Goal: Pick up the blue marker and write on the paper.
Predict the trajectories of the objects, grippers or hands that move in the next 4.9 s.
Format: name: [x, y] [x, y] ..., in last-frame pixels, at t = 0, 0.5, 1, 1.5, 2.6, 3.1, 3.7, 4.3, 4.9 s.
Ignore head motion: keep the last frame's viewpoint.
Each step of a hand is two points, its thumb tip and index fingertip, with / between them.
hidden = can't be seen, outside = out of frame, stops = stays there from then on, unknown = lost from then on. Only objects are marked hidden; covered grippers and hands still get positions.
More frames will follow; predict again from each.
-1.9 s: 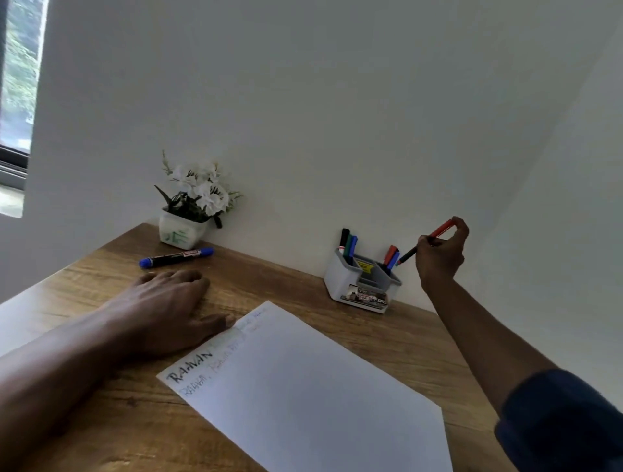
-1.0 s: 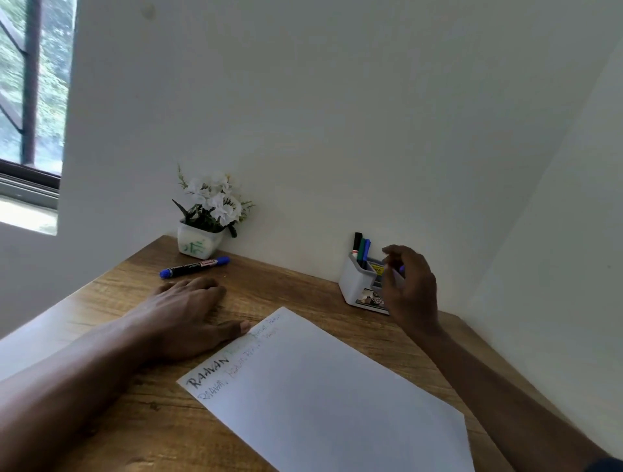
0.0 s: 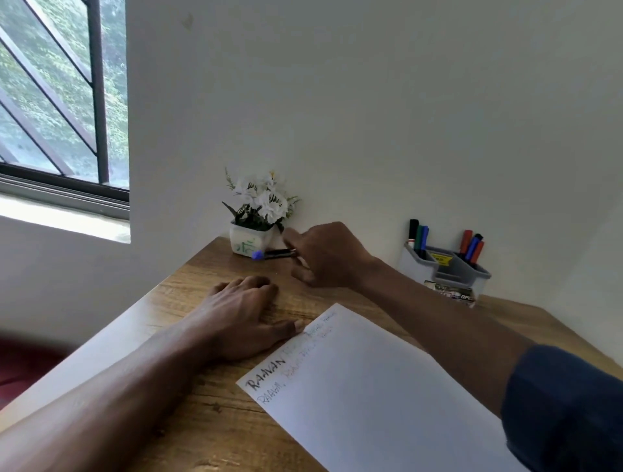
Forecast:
blue marker with black barrel: [283, 254] [378, 292] [372, 310] [369, 306] [380, 304] [394, 302] [377, 308] stops
blue marker cap: [293, 273] [323, 292] [313, 310] [313, 309] [292, 319] [282, 314] stops
left hand: [305, 322]/[283, 283] [326, 306]/[321, 242] [337, 315]/[334, 293] [330, 311]/[338, 308] [305, 310]/[283, 276] [311, 335]/[279, 269] [308, 337]/[281, 273] stops
right hand: [294, 262]/[294, 243] [350, 283]/[339, 285] [345, 293]/[333, 298] [348, 291]/[335, 301] [379, 264]/[339, 298] [351, 297]/[342, 303] [341, 321]/[359, 327] [340, 322]/[356, 326] [342, 316]/[354, 322]

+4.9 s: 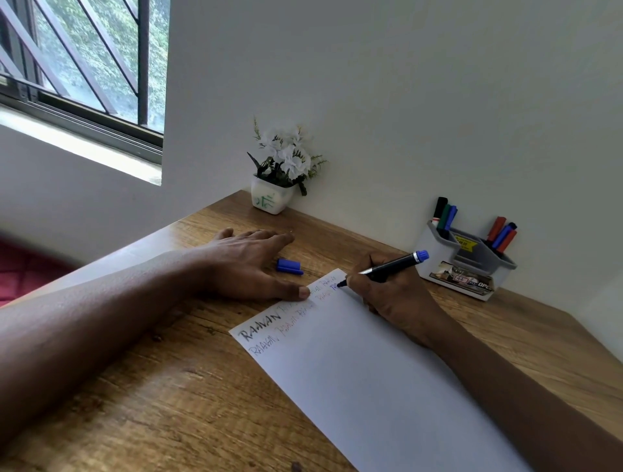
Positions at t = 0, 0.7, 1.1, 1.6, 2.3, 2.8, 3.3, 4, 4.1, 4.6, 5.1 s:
blue marker with black barrel: [383, 270] [385, 267] [384, 268] [387, 265] [399, 262] [397, 265] [379, 277] [396, 247] [398, 244] [437, 215] [496, 197]
blue marker cap: [289, 266] [289, 266] [289, 266] [289, 266] [289, 266] [292, 259] [299, 253] [323, 255] [324, 251] [377, 211] [471, 234]
left hand: [310, 289]/[294, 233] [311, 289]/[295, 234] [307, 288]/[294, 234] [307, 287]/[293, 235] [306, 280]/[296, 232] [292, 260]/[302, 253] [294, 257]/[314, 250] [316, 261]/[322, 263] [315, 254]/[318, 264] [331, 268]/[328, 243] [313, 274]/[306, 246]
right hand: [347, 277]/[359, 285] [350, 273]/[364, 283] [350, 274]/[365, 284] [353, 272]/[370, 283] [363, 262]/[365, 266] [367, 255]/[361, 249] [337, 277]/[336, 260] [359, 237]/[364, 255] [361, 233]/[359, 251] [409, 208]/[391, 210] [489, 204]/[506, 169]

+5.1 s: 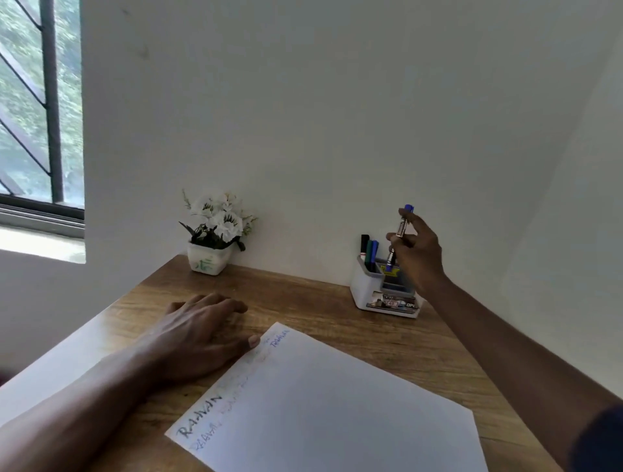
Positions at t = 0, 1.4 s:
blue marker with black barrel: [399, 235] [396, 272]
white sheet of paper: [326, 418] [345, 440]
left hand: [255, 337]/[249, 305] [290, 394]/[277, 346]
right hand: [398, 238]/[404, 209] [343, 411]/[327, 366]

